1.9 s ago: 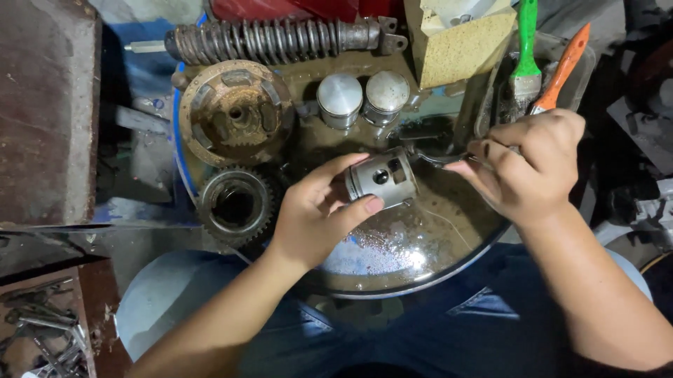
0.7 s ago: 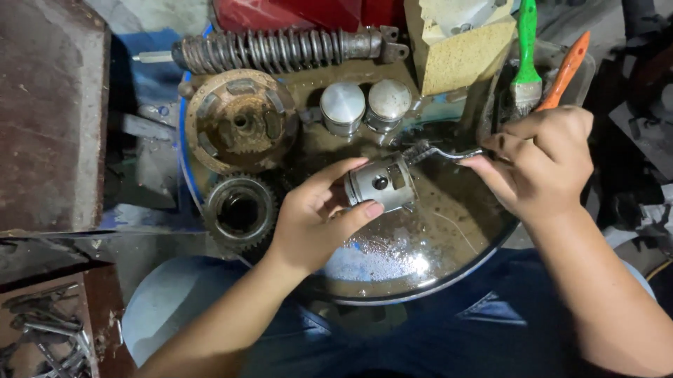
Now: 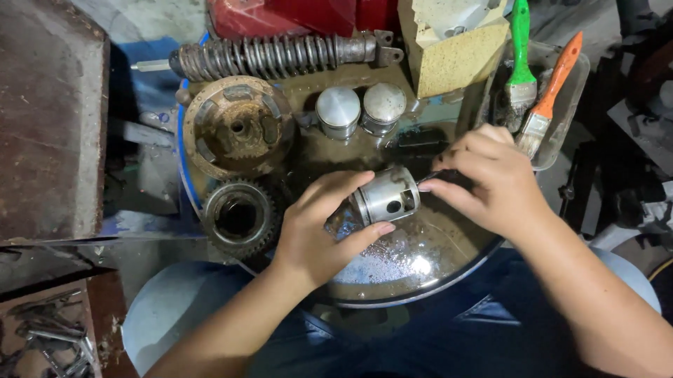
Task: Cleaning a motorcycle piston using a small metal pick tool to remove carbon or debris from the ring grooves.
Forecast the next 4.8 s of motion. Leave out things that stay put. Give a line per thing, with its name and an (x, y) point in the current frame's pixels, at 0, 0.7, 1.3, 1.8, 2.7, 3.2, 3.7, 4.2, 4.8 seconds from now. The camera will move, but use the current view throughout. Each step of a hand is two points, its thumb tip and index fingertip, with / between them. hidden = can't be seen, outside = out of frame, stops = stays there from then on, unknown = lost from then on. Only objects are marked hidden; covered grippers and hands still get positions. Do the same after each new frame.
small black cleaning pick tool: (437, 173) (444, 168) (441, 173) (441, 174) (462, 166) (458, 171) (450, 184) stops
right hand: (423, 190)/(438, 170) (427, 185)/(437, 168) (425, 189)/(437, 171) (427, 190)/(434, 172) (442, 179)/(458, 168) (438, 185)/(457, 173) (430, 198)/(453, 186) stops

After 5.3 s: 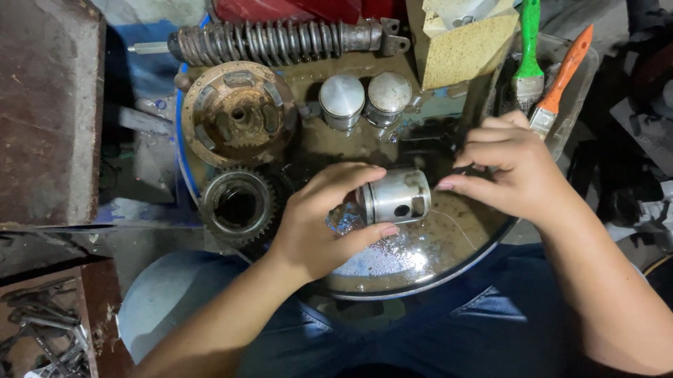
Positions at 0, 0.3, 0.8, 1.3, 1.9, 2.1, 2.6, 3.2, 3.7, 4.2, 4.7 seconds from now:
silver piston with side ports: (395, 196) (386, 190) (380, 183) (386, 189) (384, 188) (389, 189) (389, 190) (384, 185) (384, 184) (379, 182) (385, 184)
small black cleaning pick tool: (460, 172) (458, 174) (457, 175) (461, 169) (466, 173) (468, 163) (468, 155) (464, 157) (463, 156) (463, 164) (459, 162)
left hand: (392, 231)/(381, 175) (380, 221)/(372, 167) (374, 211)/(365, 159) (380, 218)/(372, 167) (377, 213)/(369, 163) (384, 220)/(374, 169) (385, 218)/(375, 168) (377, 206)/(369, 161) (376, 202)/(367, 163) (372, 199)/(366, 163) (382, 215)/(374, 162)
right hand: (440, 192)/(455, 177) (438, 192)/(460, 181) (436, 192)/(457, 179) (440, 186)/(461, 172) (445, 190)/(464, 184) (447, 180)/(466, 170) (451, 174)/(475, 163) (446, 169)/(482, 164) (443, 167)/(475, 161) (445, 172)/(491, 168) (439, 177)/(464, 165)

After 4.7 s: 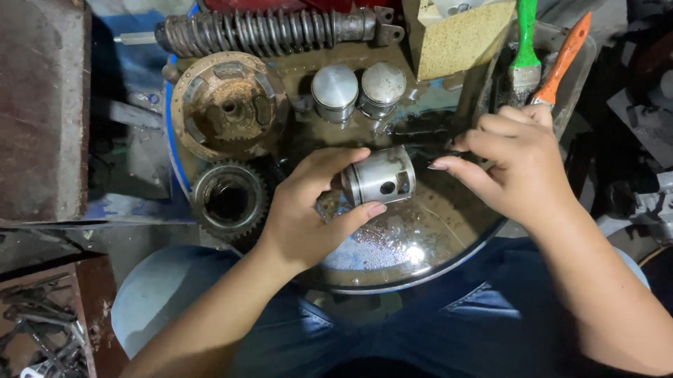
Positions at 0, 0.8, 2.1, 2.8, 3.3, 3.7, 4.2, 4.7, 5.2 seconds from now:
small black cleaning pick tool: (454, 153) (458, 155) (442, 164) (455, 156) (458, 159) (459, 156) (456, 156) (452, 158) (445, 165)
right hand: (435, 169)/(460, 157) (441, 167)/(441, 159) (424, 179)/(428, 164) (438, 171)/(440, 155) (441, 174)/(442, 163) (438, 170)/(442, 158) (437, 172)/(440, 158) (433, 174)/(437, 159) (427, 180)/(429, 166)

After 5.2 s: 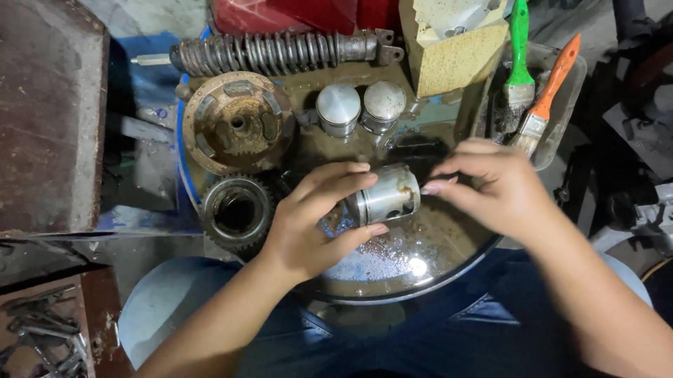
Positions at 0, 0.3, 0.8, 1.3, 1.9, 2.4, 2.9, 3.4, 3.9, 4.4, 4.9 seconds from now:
small black cleaning pick tool: (444, 178) (455, 168) (457, 164) (456, 167) (447, 178) (432, 194) (431, 193) (433, 191) (435, 181) (440, 180) (446, 175)
right hand: (427, 193)/(428, 179) (434, 183)/(442, 170) (437, 179)/(445, 164) (437, 182)/(441, 168) (430, 189)/(432, 178) (443, 165)/(459, 190) (443, 160)/(456, 188) (452, 153)/(463, 185) (455, 139)/(464, 172) (460, 143)/(471, 177) (467, 135)/(476, 171)

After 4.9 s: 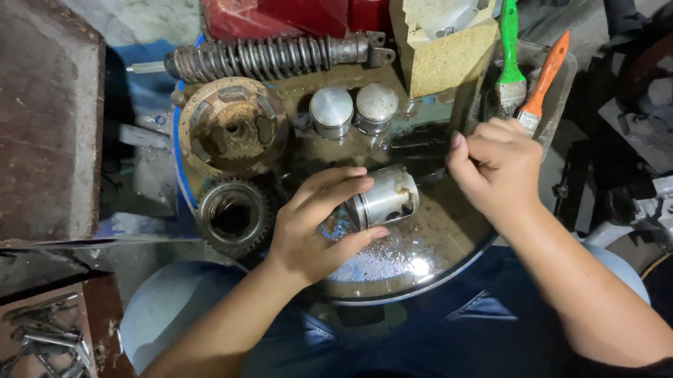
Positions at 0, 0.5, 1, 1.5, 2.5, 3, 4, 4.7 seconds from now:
small black cleaning pick tool: (439, 173) (438, 171) (427, 184) (424, 190) (423, 188) (426, 187) (441, 178) (423, 193)
right hand: (458, 133)/(468, 169) (457, 131)/(469, 166) (444, 144)/(457, 180) (435, 155)/(446, 183) (432, 158)/(449, 184) (439, 150)/(454, 181) (461, 137)/(475, 169) (431, 164)/(448, 189)

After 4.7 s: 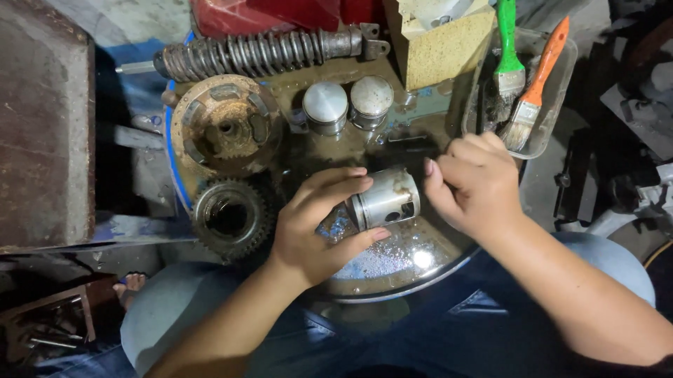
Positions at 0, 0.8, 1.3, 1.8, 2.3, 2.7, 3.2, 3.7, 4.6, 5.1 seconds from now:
small black cleaning pick tool: (423, 189) (429, 176) (423, 187) (418, 188) (419, 187) (419, 185) (420, 186) (426, 185) (424, 185) (426, 179)
right hand: (430, 159)/(448, 184) (445, 138)/(462, 167) (440, 150)/(452, 178) (429, 160)/(442, 184) (428, 158)/(447, 181) (430, 157)/(442, 182) (431, 158)/(446, 182) (439, 153)/(454, 176) (438, 150)/(451, 181) (441, 145)/(458, 169)

